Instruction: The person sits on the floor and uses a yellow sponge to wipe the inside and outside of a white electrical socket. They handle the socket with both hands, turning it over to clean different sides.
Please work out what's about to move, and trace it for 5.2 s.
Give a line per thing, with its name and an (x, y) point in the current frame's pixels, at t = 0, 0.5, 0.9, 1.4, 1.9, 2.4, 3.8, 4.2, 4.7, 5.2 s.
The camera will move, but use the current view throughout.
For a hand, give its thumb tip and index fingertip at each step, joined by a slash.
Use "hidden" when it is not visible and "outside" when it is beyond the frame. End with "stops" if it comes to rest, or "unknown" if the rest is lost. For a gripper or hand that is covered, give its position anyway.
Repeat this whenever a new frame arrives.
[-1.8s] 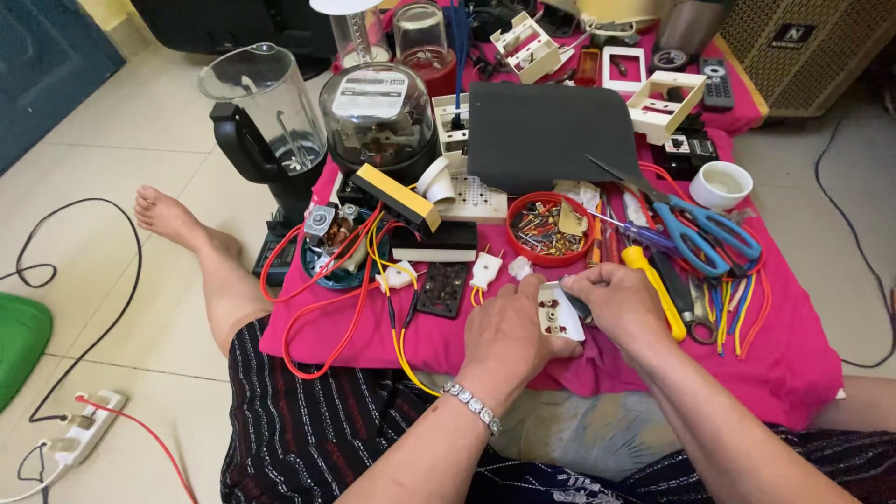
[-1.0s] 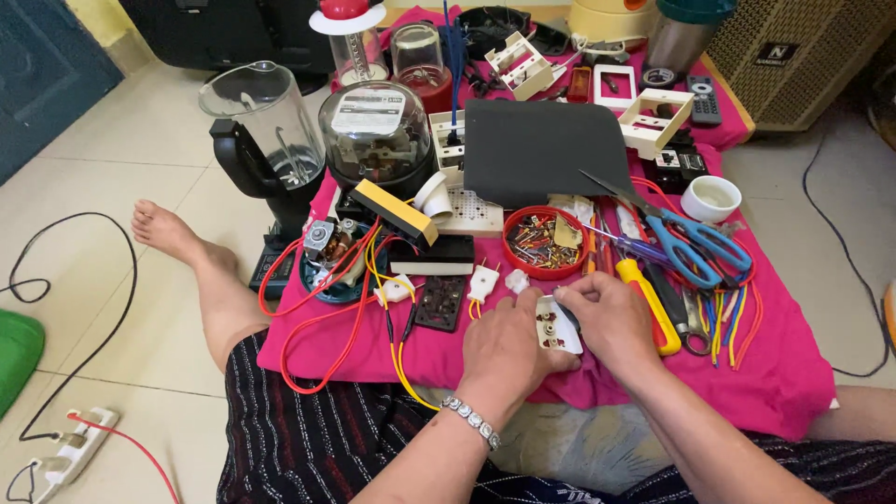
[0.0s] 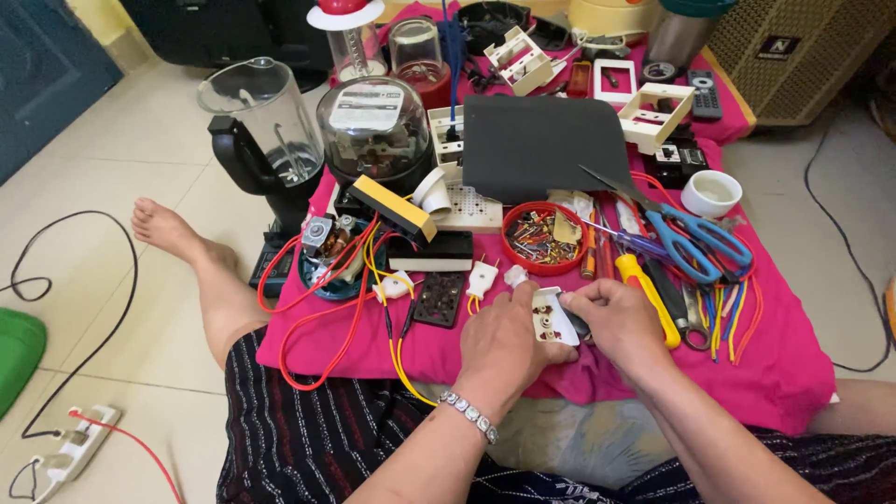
thin yellow and grey sponge: (577, 322) (574, 308) (577, 320) (574, 313) (576, 318) (583, 327) (609, 340) (602, 330) (601, 349) (591, 323)
left hand: (569, 354)/(532, 294) (570, 355)/(533, 295) (573, 354)/(533, 295) (572, 356)/(535, 296) (574, 358)/(538, 298) (575, 360)/(538, 301) (583, 366)/(533, 282) (564, 363)/(537, 313) stops
right hand: (573, 300)/(575, 301) (562, 286)/(563, 289) (570, 303)/(576, 305) (563, 298)/(565, 295) (567, 303)/(569, 299) (572, 315)/(574, 312) (605, 325)/(606, 315) (600, 316)/(603, 311) (590, 332)/(594, 334) (585, 305)/(592, 306)

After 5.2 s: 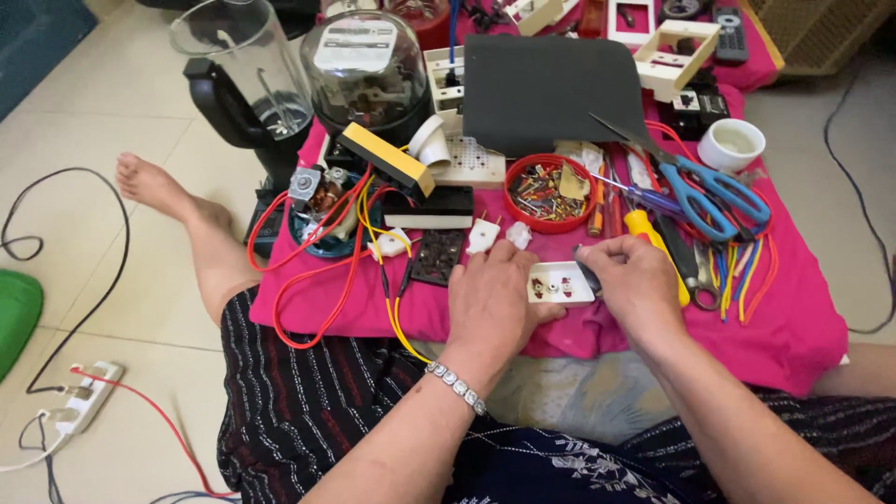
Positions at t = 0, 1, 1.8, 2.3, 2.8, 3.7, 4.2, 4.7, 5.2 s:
white electrical socket: (560, 283) (556, 282) (548, 284) (551, 282) (550, 283) (555, 278) (553, 280) (534, 239) (562, 275)
thin yellow and grey sponge: (589, 274) (577, 272) (580, 259) hidden hidden (592, 251) (579, 248) (603, 229) (613, 230)
left hand: (561, 312)/(533, 269) (560, 310)/(525, 272) (544, 312)/(527, 274) (544, 311)/(527, 273) (543, 312)/(526, 274) (548, 314)/(530, 258) (549, 316)/(530, 262) (528, 263)/(552, 209) (533, 303)/(554, 270)
right hand: (583, 256)/(591, 257) (572, 260)/(582, 263) (558, 264)/(563, 266) (565, 257)/(571, 258) (571, 254)/(584, 258) (600, 243)/(616, 212) (585, 245)/(602, 214) (609, 251)/(621, 211) (605, 244)/(601, 265)

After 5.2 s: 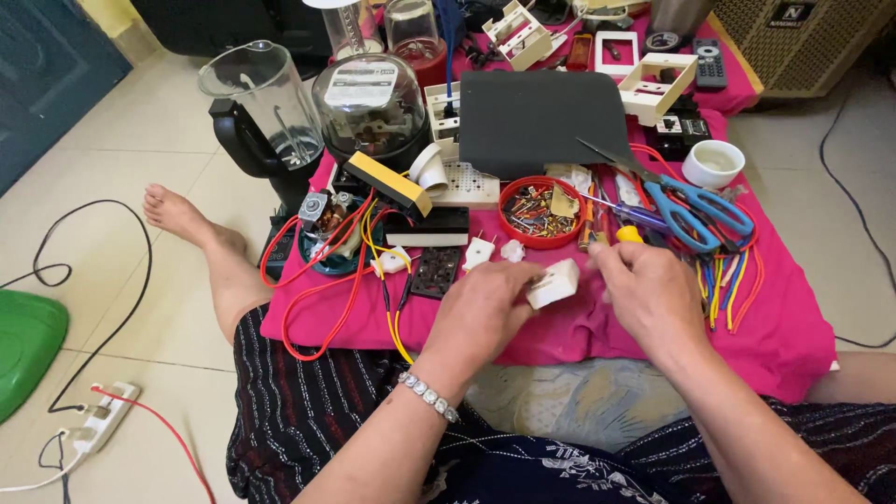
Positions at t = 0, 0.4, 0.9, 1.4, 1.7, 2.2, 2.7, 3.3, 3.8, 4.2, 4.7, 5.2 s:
white electrical socket: (553, 284) (530, 287) (535, 272) (459, 223) (465, 217) (525, 225) (513, 214) (506, 207) (502, 205) (502, 204) (497, 230) (521, 235)
crumpled white tissue: (512, 251) (512, 251) (507, 250) (502, 249) (517, 233) (548, 199) (537, 221) (523, 248) (538, 222) (536, 227) (538, 214) (527, 218)
left hand: (527, 312)/(545, 279) (503, 277)/(509, 270) (535, 301)/(506, 261) (422, 215)/(468, 241) (432, 219)/(471, 237) (500, 210)/(519, 239) (501, 212)/(513, 205) (499, 208)/(502, 194) (481, 209)/(508, 203) (478, 204)/(505, 203) (482, 205)/(474, 201) (512, 214)/(508, 194)
right hand: (593, 253)/(592, 275) (552, 287)/(577, 275) (598, 256)/(594, 264) (514, 250)/(508, 244) (521, 247)/(520, 249) (551, 202)/(557, 198) (535, 252)/(536, 252) (523, 245)/(519, 259) (541, 237)/(547, 220) (539, 235)/(541, 227) (545, 227)/(544, 211) (532, 220)/(534, 211)

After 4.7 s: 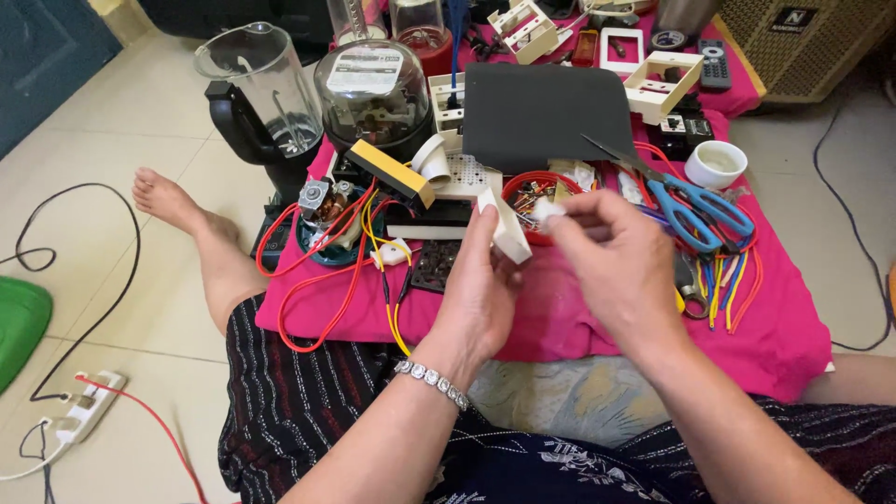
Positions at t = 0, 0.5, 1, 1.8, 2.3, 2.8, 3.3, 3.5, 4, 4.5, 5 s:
white electrical socket: (504, 227) (528, 232) (564, 243) (563, 245) (531, 245) (548, 257) stops
thin yellow and grey sponge: (605, 252) (605, 252) (605, 252) (605, 252) (605, 252) (598, 245) (613, 226) (607, 225) (604, 240) (574, 271) (566, 257)
crumpled white tissue: (547, 211) (536, 214) (578, 176) (564, 198) (581, 317) stops
left hand: (491, 200)/(481, 197) (521, 210)/(516, 192) (566, 243)/(549, 197) (575, 288)/(562, 209) (553, 278)/(522, 222) (566, 292)/(549, 228) (559, 290)/(547, 229) (556, 293)/(548, 230) (561, 298)/(548, 229) (556, 295)/(546, 235) (554, 293)/(545, 236)
right hand: (553, 225)/(552, 209) (540, 218)/(541, 209) (594, 181)/(597, 173) (581, 200)/(582, 191) (583, 311)/(583, 309) (606, 267)/(608, 265) (632, 235)/(617, 233) (615, 243)/(601, 235) (607, 215)/(593, 226) (563, 262)/(577, 260) (556, 249)/(575, 245)

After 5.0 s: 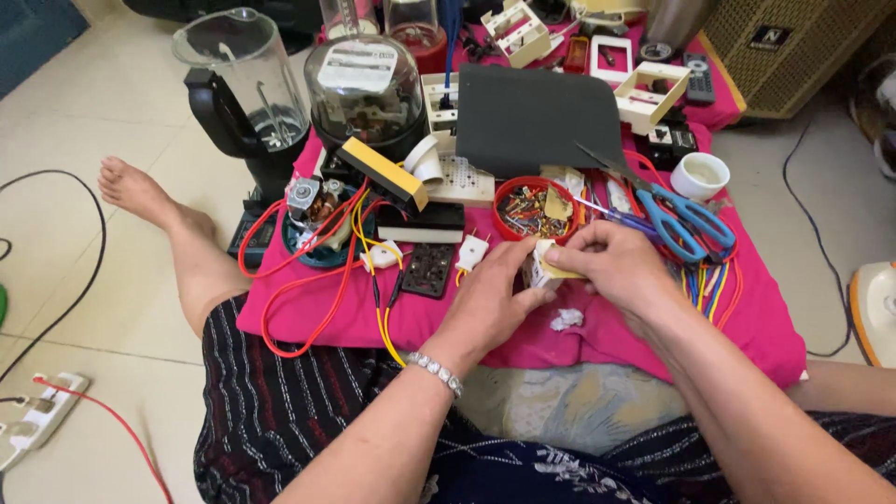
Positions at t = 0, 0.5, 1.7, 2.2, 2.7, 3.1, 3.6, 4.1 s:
thin yellow and grey sponge: (561, 267) (557, 260) (566, 276) (556, 271) (554, 263) (553, 257) (568, 241) (559, 257)
right hand: (548, 258)/(566, 254) (544, 252)/(559, 250) (551, 271)/(570, 271) (543, 269)/(563, 269) (542, 261)/(561, 262) (543, 258)/(561, 260) (559, 234)/(574, 245) (545, 254)/(566, 257)

